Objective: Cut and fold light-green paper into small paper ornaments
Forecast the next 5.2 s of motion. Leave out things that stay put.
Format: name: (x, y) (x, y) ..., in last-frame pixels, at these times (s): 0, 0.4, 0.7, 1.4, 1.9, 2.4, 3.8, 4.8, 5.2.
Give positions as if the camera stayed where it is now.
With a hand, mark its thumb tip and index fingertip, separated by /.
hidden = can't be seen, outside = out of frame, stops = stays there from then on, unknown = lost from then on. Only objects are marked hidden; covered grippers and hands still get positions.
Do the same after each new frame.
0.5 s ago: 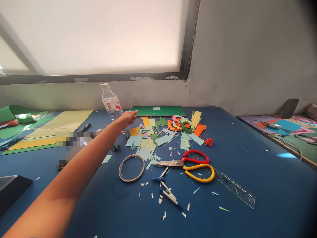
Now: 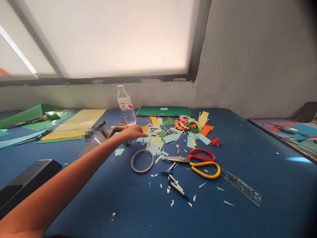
thin roll of tape: (143, 161) (143, 161) (143, 161) (143, 161) (143, 161) (143, 161) (141, 162) (118, 164) (118, 164)
light-green paper rectangle: (170, 138) (170, 138) (170, 138) (170, 138) (170, 138) (170, 138) (170, 138) (175, 153) (169, 159)
left hand: (145, 130)/(146, 129) (147, 138)/(147, 136) (147, 147)/(146, 148) (124, 144)/(124, 141) (125, 143)/(125, 141) (127, 143)/(128, 141) (154, 159)/(151, 148) (163, 148)/(162, 148) (170, 165)/(170, 166)

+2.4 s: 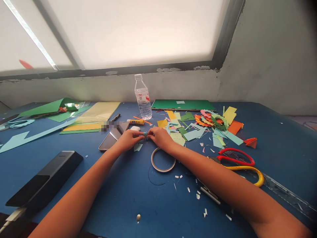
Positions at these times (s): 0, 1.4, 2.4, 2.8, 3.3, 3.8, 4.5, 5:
thin roll of tape: (163, 159) (163, 159) (138, 159) stops
light-green paper rectangle: (193, 135) (193, 135) (206, 152) (200, 159) (201, 166) (202, 168) (200, 194) (201, 186)
left hand: (145, 137)/(145, 134) (178, 157)/(172, 144) (190, 146)/(186, 145) (206, 167)/(201, 167) (205, 174)/(207, 173) (204, 179)/(203, 181) (212, 178)/(205, 186) (208, 168)/(208, 174)
right hand: (146, 137)/(146, 132) (198, 141)/(196, 139) (213, 153)/(208, 148) (211, 167)/(204, 159) (208, 176)/(205, 166) (210, 171)/(210, 176) (209, 184)/(209, 197) (211, 170)/(209, 182)

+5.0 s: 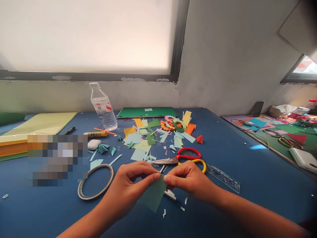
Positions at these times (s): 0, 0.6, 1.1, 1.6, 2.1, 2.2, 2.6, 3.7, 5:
light-green paper rectangle: (155, 193) (152, 161) (150, 159) (157, 169) (162, 183) (161, 178) (156, 171) (147, 181) (147, 181)
long light-green paper strip: (189, 138) (187, 136) (188, 133) (175, 146) (158, 151) (160, 154) (171, 149) (154, 145) (158, 188)
left hand: (159, 173)/(160, 179) (148, 158)/(148, 158) (145, 156)/(145, 157) (152, 166)/(150, 166) (159, 172)/(156, 176) (158, 170)/(154, 176) (152, 163)/(149, 169) (139, 150)/(137, 151) (160, 187)/(157, 162)
right hand: (164, 174)/(165, 186) (186, 135)/(186, 133) (191, 136)/(193, 137) (177, 154)/(173, 150) (166, 157)/(172, 164) (166, 156)/(173, 167) (175, 140)/(177, 146) (168, 137)/(169, 135) (157, 192)/(159, 169)

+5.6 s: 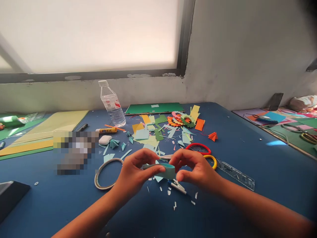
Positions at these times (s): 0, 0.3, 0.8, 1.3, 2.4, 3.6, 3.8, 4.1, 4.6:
blue and white drawing compass: (176, 186) (176, 186) (176, 186) (176, 186) (176, 186) (176, 186) (176, 186) (176, 186) (175, 172)
long light-green paper strip: (162, 171) (162, 158) (164, 154) (163, 160) (164, 160) (167, 168) (165, 172) (166, 176) (212, 176)
left hand: (165, 171)/(159, 164) (161, 163)/(160, 157) (158, 159)/(160, 154) (164, 165)/(165, 164) (164, 157)/(171, 161) (168, 171)/(173, 165) (164, 169)/(168, 168) (167, 164)/(168, 171) (179, 180)/(180, 169)
right hand: (170, 178)/(172, 170) (173, 156)/(171, 155) (171, 156)/(168, 150) (173, 157)/(168, 155) (169, 171)/(160, 156) (171, 167)/(166, 169) (169, 167)/(166, 166) (169, 167)/(171, 176) (209, 170)/(217, 179)

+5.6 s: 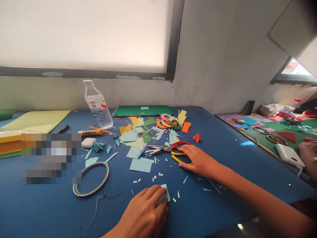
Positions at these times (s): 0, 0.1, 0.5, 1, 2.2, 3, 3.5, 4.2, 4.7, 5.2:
clear plastic ruler: (212, 179) (212, 179) (205, 170) (210, 168) (185, 153) (189, 149) (186, 152) (178, 145) (176, 148) (175, 148)
long light-green paper strip: (164, 194) (167, 195) (166, 195) (163, 169) (164, 162) (163, 159) (163, 159) (162, 157) (164, 159) (165, 160)
left hand: (163, 205)/(168, 205) (168, 210)/(168, 206) (157, 209)/(168, 206) (155, 181)/(166, 177) (163, 167)/(164, 160) (162, 162)/(163, 159) (157, 164)/(162, 166) (155, 161)/(161, 162) (157, 161)/(164, 159) (157, 163)/(161, 155)
right hand: (180, 165)/(176, 151) (181, 162)/(176, 149) (181, 150)/(181, 143) (192, 157)/(189, 146) (190, 163)/(174, 159) (169, 161)/(162, 156) (178, 161)/(172, 159) (169, 159)/(165, 158) (174, 159)/(169, 158) (175, 159)/(168, 158)

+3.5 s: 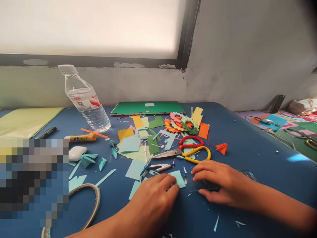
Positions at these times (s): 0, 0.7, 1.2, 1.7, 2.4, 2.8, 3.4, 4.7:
clear plastic ruler: (220, 181) (205, 168) (201, 172) (200, 173) (207, 179) (206, 180) (212, 186) (215, 181)
left hand: (170, 191)/(177, 194) (167, 188)/(175, 188) (170, 185)/(179, 183) (169, 188)/(176, 177) (178, 193)/(183, 170) (179, 192)/(182, 175) (144, 190)/(144, 175) (183, 184)/(184, 178)
right hand: (202, 189)/(193, 185) (188, 186)/(181, 181) (195, 182)/(187, 180) (196, 184)/(186, 181) (205, 184)/(196, 185) (200, 188)/(193, 191) (205, 189)/(194, 181) (187, 185)/(175, 181)

